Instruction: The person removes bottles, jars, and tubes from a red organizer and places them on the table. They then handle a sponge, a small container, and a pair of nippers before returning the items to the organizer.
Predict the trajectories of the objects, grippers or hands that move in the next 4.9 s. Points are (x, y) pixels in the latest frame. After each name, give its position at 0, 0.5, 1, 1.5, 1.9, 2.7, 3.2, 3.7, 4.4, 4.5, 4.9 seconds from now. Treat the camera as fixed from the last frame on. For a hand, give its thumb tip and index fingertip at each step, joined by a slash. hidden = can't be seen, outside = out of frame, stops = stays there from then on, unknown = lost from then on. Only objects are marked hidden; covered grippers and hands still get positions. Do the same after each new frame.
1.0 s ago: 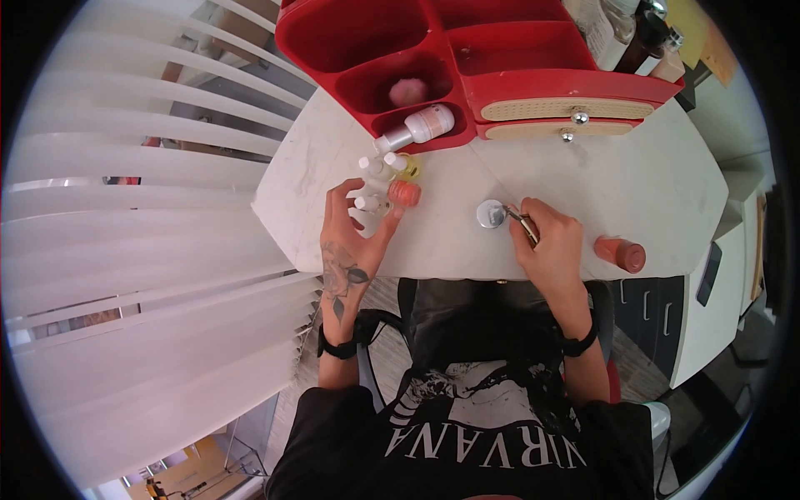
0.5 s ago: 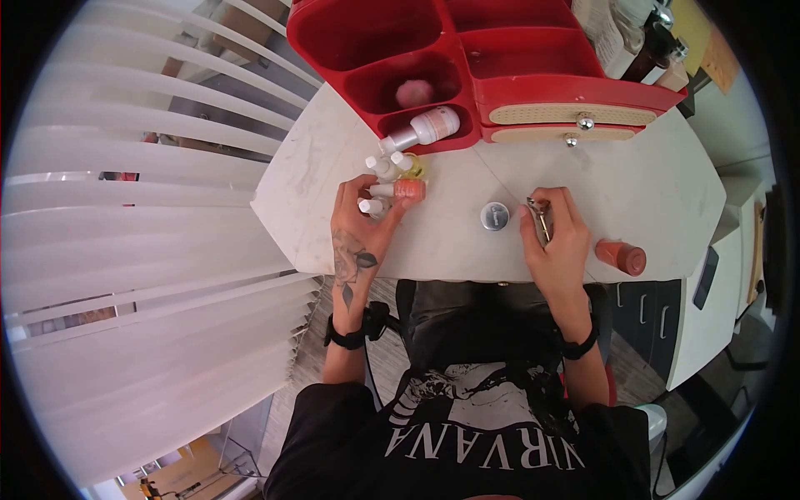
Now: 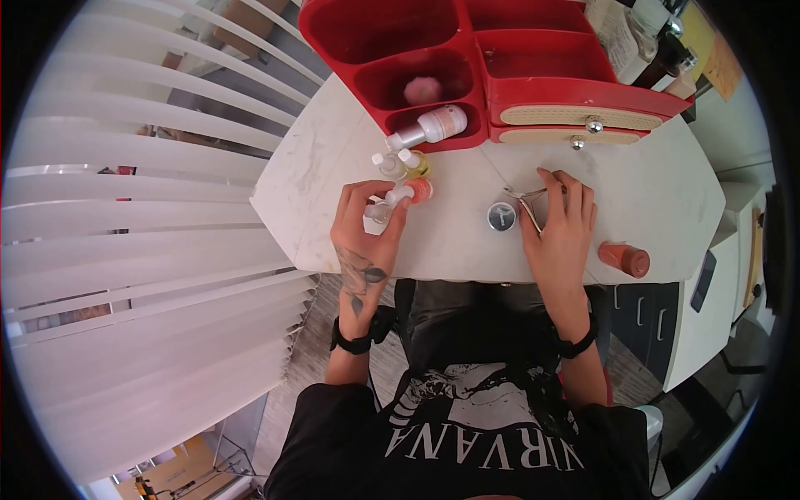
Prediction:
coral nail polish bottle: (415, 191) (408, 196) (410, 197) (418, 207) (494, 106) (488, 11) (527, 9) stops
clear nail polish bottle: (378, 212) (378, 212) (389, 222) (401, 233) (465, 140) (455, 1) (487, 3) stops
yellow nail oil bottle: (415, 164) (415, 164) (415, 164) (415, 164) (415, 164) (415, 164) (415, 164) (423, 164) outside outside (529, 13)
milky white nail polish bottle: (389, 166) (389, 166) (389, 166) (389, 166) (389, 166) (389, 166) (389, 166) (400, 168) (535, 10) (549, 19) (544, 49)
left hand: (403, 203)/(388, 187) (396, 211)/(369, 178) (403, 208)/(403, 176) (404, 223)/(404, 200) (485, 114)/(492, 59) outside (389, 145)/(379, 118) (421, 164)/(413, 146) outside outside (579, 5)/outside
right hand: (528, 209)/(543, 172) (524, 208)/(539, 174) (523, 206)/(534, 179) (526, 209)/(536, 186) (531, 214)/(542, 191) (535, 219)/(546, 198) (530, 218)/(538, 197) (526, 216)/(532, 196) (531, 218)/(540, 198) stops

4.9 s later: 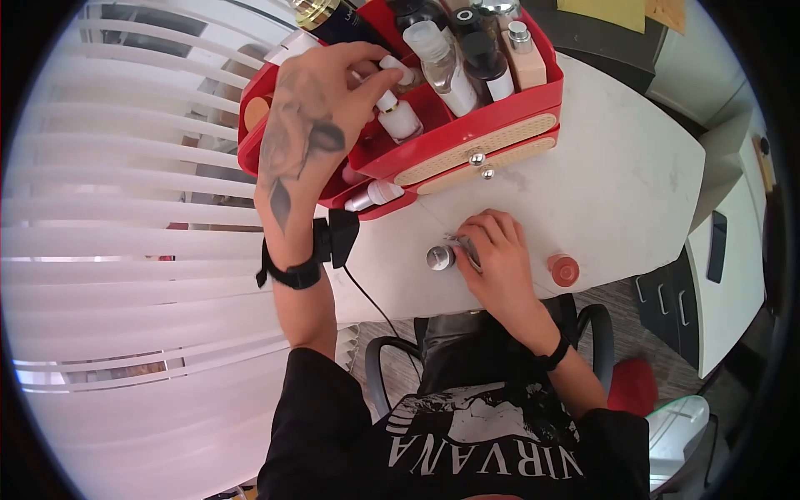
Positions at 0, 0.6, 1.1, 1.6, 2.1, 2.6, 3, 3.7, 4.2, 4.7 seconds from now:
yellow nail oil bottle: (402, 75) (434, 59) stops
milky white nail polish bottle: (398, 117) (365, 145) stops
small silver-lidded jar: (440, 257) (440, 257) (411, 243) (379, 117) (391, 121) (397, 130) stops
orange cosmetic bottle: (562, 269) (562, 269) (562, 269) (562, 269) (539, 222) (414, 100) (419, 90) stops
metal cuticle nippers: (464, 246) (464, 246) (464, 246) (464, 246) (464, 246) (464, 246) (464, 246) (441, 269) (425, 282) (407, 341)
left hand: (387, 73)/(376, 57) (314, 156)/(304, 134) (415, 259)/(396, 226) (391, 140)/(366, 109) (392, 136)/(375, 110) (370, 147)/(358, 128) (436, 272)/(430, 264) (432, 285)/(420, 289) (399, 293)/(406, 314) (369, 344)/(409, 345)
right hand: (462, 252)/(464, 235) (463, 249)/(464, 231) (465, 259)/(463, 227) (564, 295)/(599, 278) (504, 223)/(524, 185) (398, 132)/(374, 80) (499, 232)/(497, 207) (466, 293)/(475, 292) (429, 288)/(442, 327) (402, 316)/(412, 356)

